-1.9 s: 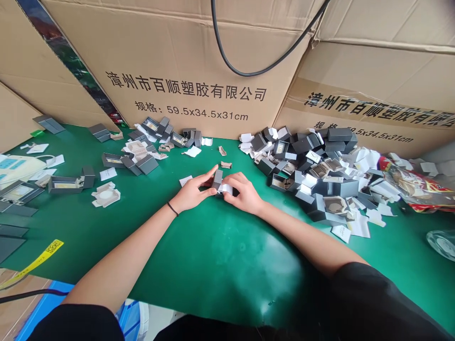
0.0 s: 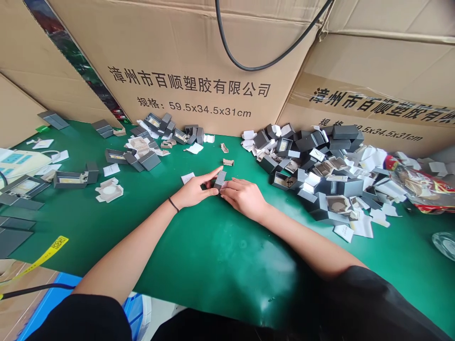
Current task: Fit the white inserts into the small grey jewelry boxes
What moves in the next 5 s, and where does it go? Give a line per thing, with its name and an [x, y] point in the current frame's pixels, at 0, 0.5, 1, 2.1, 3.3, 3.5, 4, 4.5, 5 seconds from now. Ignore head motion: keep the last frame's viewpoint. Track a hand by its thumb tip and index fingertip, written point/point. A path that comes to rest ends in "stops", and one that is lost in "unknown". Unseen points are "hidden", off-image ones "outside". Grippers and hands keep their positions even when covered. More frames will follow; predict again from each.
small grey jewelry box: [220, 180] [219, 179] [223, 187] [244, 179] [250, 183] [248, 183] [251, 184] [255, 176] [257, 178]
white box insert: hidden [223, 187] [224, 195] [244, 184] [248, 187] [245, 187] [250, 188] hidden hidden
left hand: [219, 190]/[221, 168] [219, 189]/[221, 167] [214, 184]/[224, 166] [245, 179]/[243, 181] [245, 177]/[245, 184] [243, 177]/[241, 185] [246, 176]/[241, 183] [245, 184]/[252, 175] [248, 186]/[256, 180]
right hand: [222, 195]/[221, 196] [225, 203]/[216, 194] [230, 187]/[230, 200] [251, 179]/[244, 189] [252, 176]/[250, 181] [251, 177]/[249, 183] [253, 176]/[251, 177] [253, 183]/[251, 178] [255, 183]/[253, 183]

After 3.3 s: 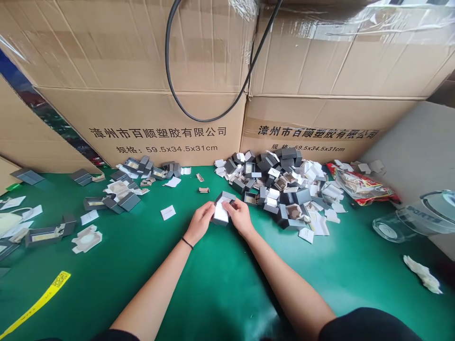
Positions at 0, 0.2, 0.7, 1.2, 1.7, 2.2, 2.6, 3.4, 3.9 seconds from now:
small grey jewelry box: [223, 208] [221, 208] [223, 209] [225, 202] [227, 203] [220, 200] [221, 198] hidden hidden
left hand: [215, 205]/[218, 210] [215, 204]/[216, 212] [216, 204]/[214, 210] [218, 211]/[223, 201] [220, 211]/[227, 205] [216, 209]/[222, 200] [217, 206]/[218, 195] [286, 180]/[291, 171] [191, 212]/[199, 204]
right hand: [223, 202]/[223, 206] [222, 203]/[222, 208] [223, 202]/[224, 202] [223, 208]/[222, 204] [226, 208]/[225, 208] [223, 208]/[224, 208] [217, 209]/[218, 192] [295, 179]/[303, 167] [219, 213]/[217, 199]

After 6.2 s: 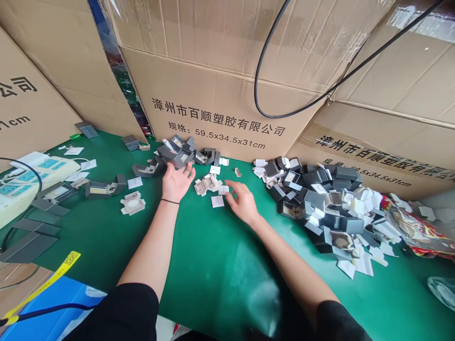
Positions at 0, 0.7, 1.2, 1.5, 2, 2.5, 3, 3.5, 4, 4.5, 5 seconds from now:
open grey jewelry box: [181, 159] [186, 165] [173, 165] [169, 167] [175, 169] [181, 170] [161, 171] [158, 172] [167, 172] [168, 170] [171, 172]
crumpled white paper liner: [201, 187] [201, 187] [201, 187] [218, 181] [249, 195] hidden hidden hidden hidden hidden hidden
white and brown paper liner: [212, 182] [240, 172] [243, 174] stops
left hand: [171, 160]/[179, 159] [178, 165]/[185, 159] [160, 164]/[161, 154] [161, 167]/[173, 161] [169, 166]/[177, 162] [175, 167]/[182, 163] [155, 169]/[162, 159] [154, 171]/[160, 162] [161, 169]/[171, 160] [161, 168]/[172, 160] [164, 169]/[175, 163]
right hand: [228, 193]/[225, 182] [244, 177]/[239, 170] [221, 193]/[218, 190] [227, 190]/[222, 189] [255, 201]/[249, 197] [364, 205]/[373, 201] [210, 189]/[202, 189] [190, 167]/[191, 162] [206, 180]/[208, 183] [204, 182]/[203, 184] [204, 187]/[205, 185]

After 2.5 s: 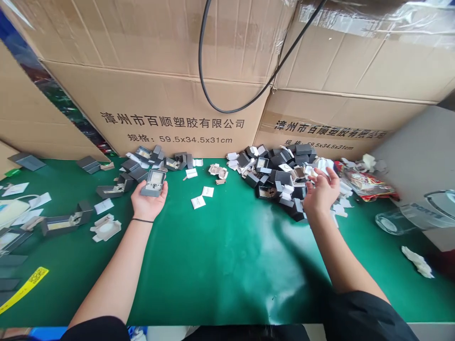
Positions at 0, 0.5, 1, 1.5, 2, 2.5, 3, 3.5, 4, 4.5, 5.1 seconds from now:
open grey jewelry box: [153, 184] [131, 189] [127, 191] [137, 189] [139, 186] [142, 188] [161, 193] [179, 198] [177, 200] [220, 198] [219, 189]
white folded box insert: hidden hidden hidden [176, 189] [177, 192] [179, 194] [182, 193] [186, 190] [191, 187] [239, 191] [236, 193]
left hand: [145, 182]/[152, 177] [123, 189]/[129, 177] [122, 192]/[128, 180] [130, 187]/[140, 176] [130, 186]/[140, 176] [133, 186]/[144, 178] [153, 190]/[165, 182] [172, 193]/[184, 185] [170, 196]/[182, 187] [217, 186]/[227, 183] [215, 183]/[222, 179]
right hand: [316, 175]/[322, 170] [187, 194]/[179, 197] [163, 178]/[163, 173] [182, 188]/[185, 189] [181, 190]/[180, 191] [181, 194]/[182, 192] [184, 198]/[184, 190] [190, 193]/[188, 194] [196, 181]/[193, 180] [237, 186]/[232, 190] [242, 184]/[234, 187]

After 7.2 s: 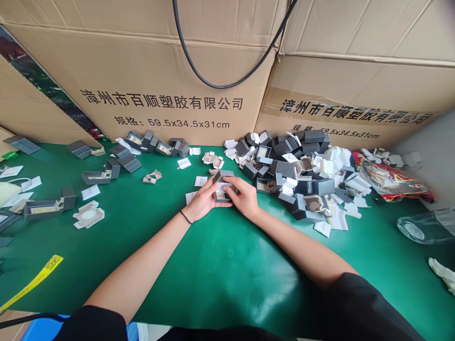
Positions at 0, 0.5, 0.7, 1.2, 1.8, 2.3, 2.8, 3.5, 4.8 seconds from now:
open grey jewelry box: [223, 190] [222, 187] [223, 189] [222, 186] [218, 180] [217, 181] [219, 182] [222, 185] [223, 186]
right hand: [228, 187]/[222, 181] [227, 185]/[222, 181] [224, 188]/[221, 183] [225, 188]/[221, 186] [221, 193]/[218, 190] [218, 196]/[216, 190] [219, 196]/[217, 190] [227, 184]/[221, 180] [224, 187]/[223, 187]

